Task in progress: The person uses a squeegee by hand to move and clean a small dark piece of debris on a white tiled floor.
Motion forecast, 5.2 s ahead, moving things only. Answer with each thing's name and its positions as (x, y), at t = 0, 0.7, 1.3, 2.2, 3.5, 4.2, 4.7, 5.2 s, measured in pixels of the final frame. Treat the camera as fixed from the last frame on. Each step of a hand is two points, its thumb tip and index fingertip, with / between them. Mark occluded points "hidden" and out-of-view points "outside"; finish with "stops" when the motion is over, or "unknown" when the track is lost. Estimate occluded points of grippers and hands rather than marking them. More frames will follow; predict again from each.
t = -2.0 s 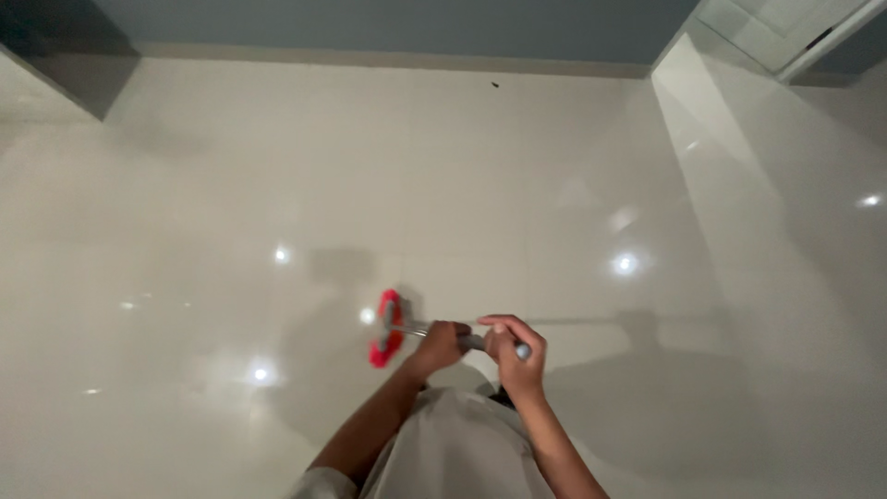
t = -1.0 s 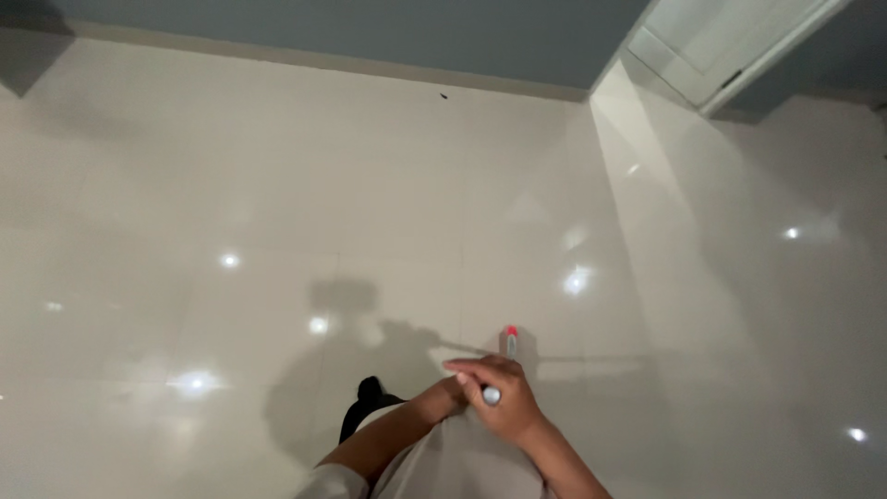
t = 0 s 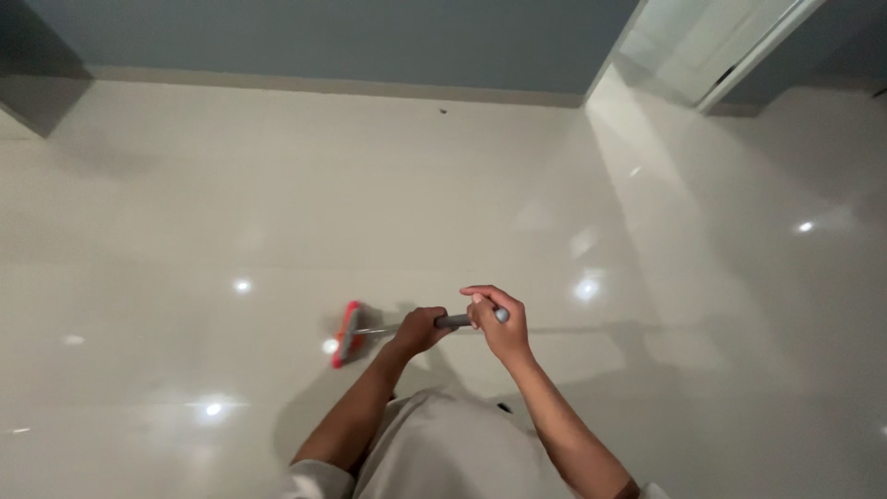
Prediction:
red-headed squeegee broom with grey handle: (388, 330) (492, 340) (460, 329) (385, 322) (367, 330) (479, 287) (428, 313) (398, 318)
left hand: (452, 330)/(444, 328) (514, 304)/(513, 292) (504, 308)/(503, 306) (458, 305)/(450, 304) (432, 332)/(420, 334) (505, 302)/(498, 309) (484, 321)/(473, 326) (464, 323)/(456, 324)
right hand: (476, 296)/(462, 295) (470, 261)/(456, 249) (503, 278)/(487, 268) (492, 263)/(473, 258) (468, 300)/(451, 298) (493, 269)/(472, 262) (503, 287)/(485, 278) (497, 282)/(482, 270)

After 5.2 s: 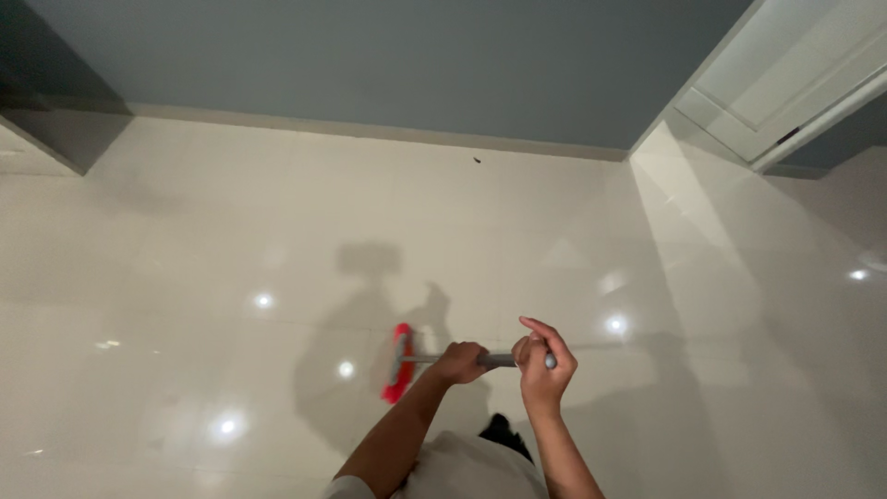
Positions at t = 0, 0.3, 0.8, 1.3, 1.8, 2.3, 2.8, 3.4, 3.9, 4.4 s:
red-headed squeegee broom with grey handle: (427, 359) (398, 344) (516, 341) (480, 359) (435, 346) (410, 347) (514, 329) (439, 338) (402, 346) (476, 324)
left hand: (493, 368)/(484, 367) (467, 359)/(456, 358) (531, 351)/(538, 343) (505, 351)/(503, 351) (489, 346)/(478, 349) (468, 356)/(460, 357) (516, 348)/(518, 347) (481, 343)/(477, 344) (461, 348)/(452, 353) (526, 336)/(517, 337)
right hand: (536, 336)/(521, 322) (519, 335)/(500, 330) (510, 322)/(495, 314) (512, 329)/(490, 319) (517, 328)/(492, 325) (517, 329)/(496, 333) (483, 341)/(467, 340) (506, 319)/(486, 320) (516, 319)/(497, 323) (549, 318)/(525, 316)

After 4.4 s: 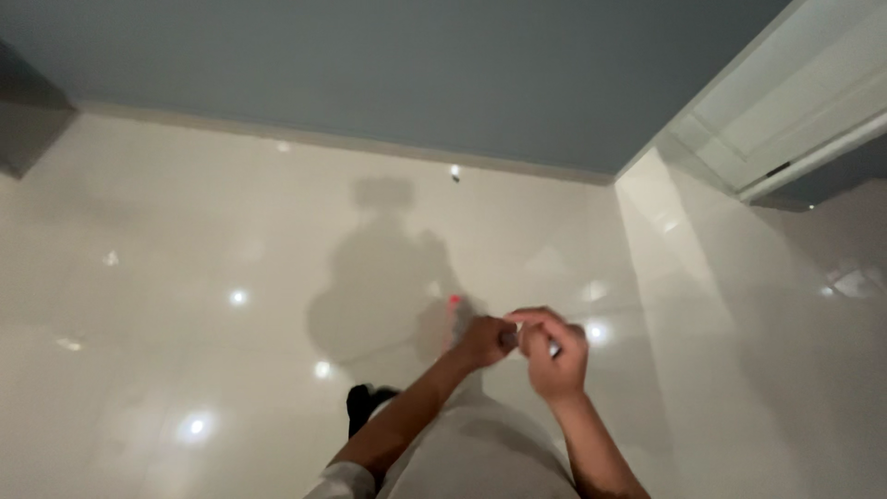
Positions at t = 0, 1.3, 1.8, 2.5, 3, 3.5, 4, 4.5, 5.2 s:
red-headed squeegee broom with grey handle: (463, 330) (392, 340) (459, 331) (524, 325) (479, 322) (412, 323) (434, 321) (509, 314) (450, 316)
left hand: (514, 342)/(506, 343) (451, 348)/(441, 350) (525, 342)/(513, 342) (533, 350)/(539, 334) (505, 338)/(509, 337) (477, 332)/(463, 335) (505, 328)/(495, 328) (542, 318)/(548, 317) (508, 311)/(497, 311)
right hand: (535, 325)/(511, 322) (520, 320)/(500, 318) (551, 315)/(527, 306) (518, 305)/(502, 301) (517, 318)/(499, 312) (536, 307)/(517, 299) (565, 295)/(543, 287) (539, 302)/(518, 295) (531, 279)/(510, 273)

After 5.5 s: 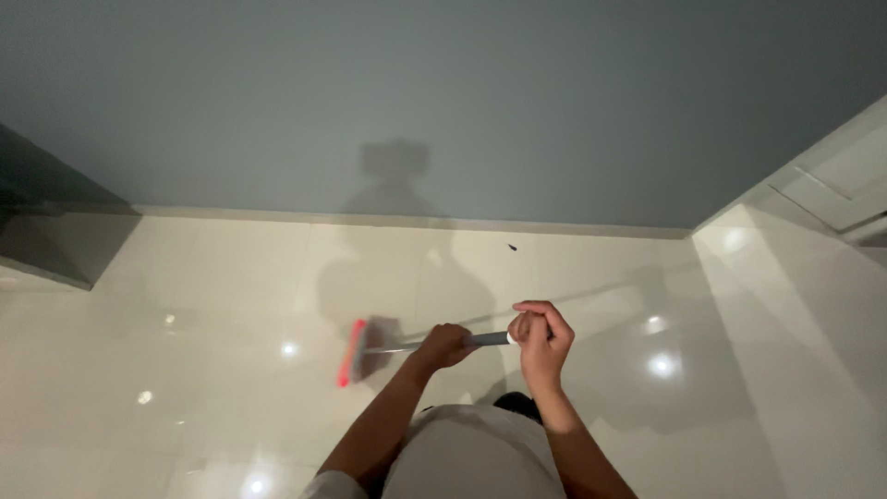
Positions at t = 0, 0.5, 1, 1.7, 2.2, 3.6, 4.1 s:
red-headed squeegee broom with grey handle: (407, 347) (418, 336) (533, 339) (455, 321) (392, 324) (460, 339) (417, 363)
left hand: (477, 346)/(465, 349) (489, 337)/(477, 338) (557, 319)/(558, 314) (498, 314)/(484, 324) (464, 316)/(453, 318) (515, 340)/(508, 346) (474, 373)/(468, 370)
right hand: (535, 307)/(515, 306) (541, 298)/(521, 298) (517, 283)/(498, 281) (492, 280)/(472, 277) (481, 273)/(462, 274) (529, 297)/(523, 322) (513, 336)/(509, 361)

